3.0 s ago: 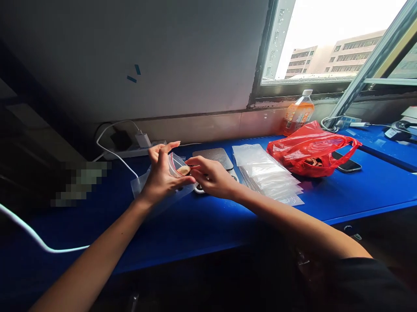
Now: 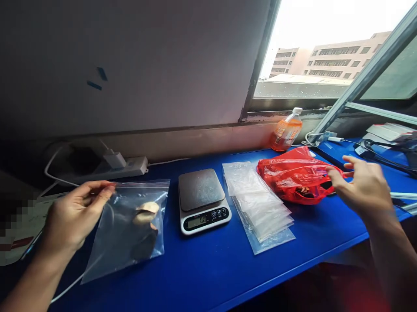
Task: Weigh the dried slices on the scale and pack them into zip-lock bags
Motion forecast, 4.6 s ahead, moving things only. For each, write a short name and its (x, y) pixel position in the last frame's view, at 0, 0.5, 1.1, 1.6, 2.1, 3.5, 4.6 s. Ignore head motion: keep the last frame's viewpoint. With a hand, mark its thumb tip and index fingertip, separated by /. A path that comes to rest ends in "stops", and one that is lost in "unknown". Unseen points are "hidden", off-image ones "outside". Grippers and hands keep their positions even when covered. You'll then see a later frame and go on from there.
red plastic bag of dried slices: (296, 177) (295, 178) (292, 177) (294, 187) (294, 187) (293, 176) (295, 173)
dark round dried slice: hidden hidden hidden (286, 168) (212, 184) (218, 183) (218, 183)
curled orange-brown dried slice: hidden hidden hidden hidden (204, 182) (200, 190) (200, 190)
right hand: (327, 175)/(328, 165) (309, 157)/(301, 160) (299, 175)/(297, 172) (291, 161)/(292, 155) (203, 185)/(204, 185) (299, 158)/(295, 171) (257, 175)/(252, 170)

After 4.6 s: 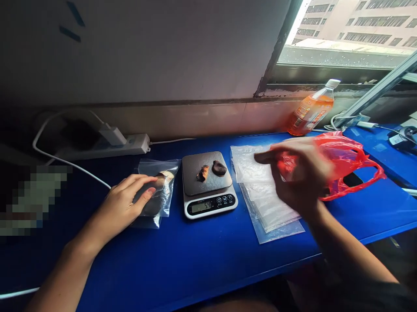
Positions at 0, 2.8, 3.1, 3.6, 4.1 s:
tan dried slice with dark skin: (264, 158) (212, 173) stops

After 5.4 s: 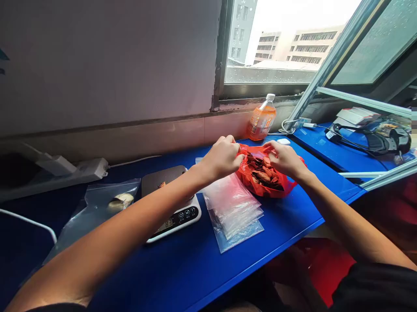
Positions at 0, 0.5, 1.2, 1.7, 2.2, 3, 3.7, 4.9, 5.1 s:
red plastic bag of dried slices: (264, 172) (261, 170) (260, 171) (262, 168) (266, 173) (257, 170) (257, 170) stops
left hand: (241, 156)/(237, 159) (244, 154)/(240, 157) (245, 158)/(243, 162) (238, 168)/(239, 168) (246, 165)/(251, 168) (248, 186)/(251, 191) (250, 198)/(250, 200) (249, 201)/(253, 197) (242, 199)/(244, 194)
right hand: (269, 155)/(262, 151) (268, 159)/(260, 151) (257, 161)/(263, 164) (261, 192)/(257, 179) (272, 187)/(262, 178) (279, 164)/(280, 167) (279, 178)/(279, 178) (264, 167)/(257, 167) (269, 166)/(262, 164)

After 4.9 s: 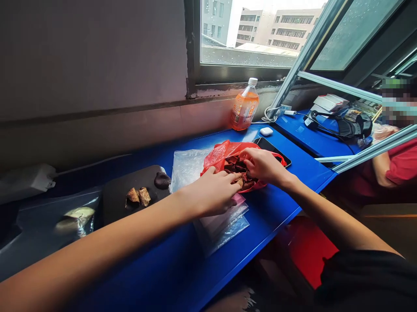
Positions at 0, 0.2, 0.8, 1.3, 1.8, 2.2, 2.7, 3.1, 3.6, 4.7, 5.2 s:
left hand: (233, 200)/(236, 195) (225, 199)/(227, 193) (210, 182)/(217, 174) (205, 183)/(210, 183) (205, 178)/(212, 183) (204, 183)/(209, 186) (202, 188)/(210, 192) (200, 193)/(208, 193) (204, 196)/(211, 196) (204, 200)/(211, 202) (205, 203)/(210, 204)
right hand: (247, 160)/(240, 161) (252, 160)/(244, 158) (238, 167)/(231, 166) (248, 162)/(244, 163) (254, 167)/(254, 167) (259, 165)/(252, 161) (248, 176)/(248, 179) (249, 184)/(246, 178) (246, 183)/(244, 175) (257, 175)/(254, 176) (248, 180)/(245, 181)

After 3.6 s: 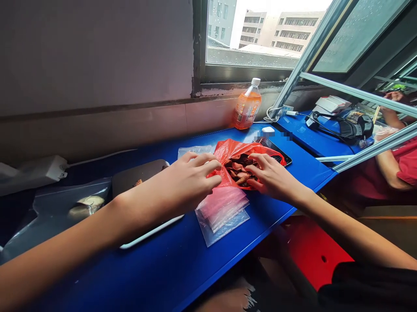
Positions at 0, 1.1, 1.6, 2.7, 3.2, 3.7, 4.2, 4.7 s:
small dark dried slice: hidden hidden hidden (177, 163) (164, 170) (171, 170) (183, 168) (180, 172)
left hand: (207, 187)/(214, 187) (208, 191)/(214, 192) (208, 193)/(213, 194) (85, 221)/(94, 215) (77, 239)/(89, 229) (84, 237)/(94, 228) (83, 240)/(94, 229) (100, 240)/(109, 229)
right hand: (248, 179)/(245, 170) (259, 171)/(256, 172) (249, 176)/(247, 177) (173, 167)/(178, 167) (156, 177)/(164, 176) (164, 180)/(166, 179) (177, 178)/(179, 178) (173, 181)/(175, 181)

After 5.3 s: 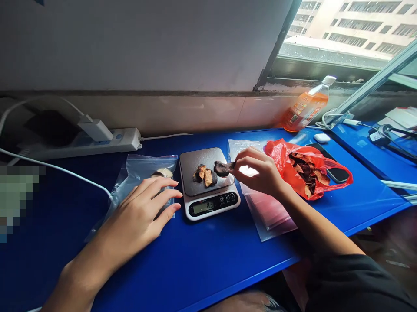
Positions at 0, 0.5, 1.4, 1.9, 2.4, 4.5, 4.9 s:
small dark dried slice: (229, 166) (213, 155) (207, 158) stops
thin dried slice sliver: hidden hidden hidden hidden hidden (229, 155) (235, 147)
left hand: (178, 204)/(181, 198) (175, 203)/(179, 197) (159, 195)/(157, 178) (151, 189)/(147, 171) (153, 188)/(148, 169) unknown
right hand: (233, 170)/(235, 174) (215, 159)/(213, 155) (254, 168)/(251, 165) (254, 175)/(254, 169) (299, 152)/(294, 152) (236, 158)/(234, 159) (241, 152)/(240, 151)

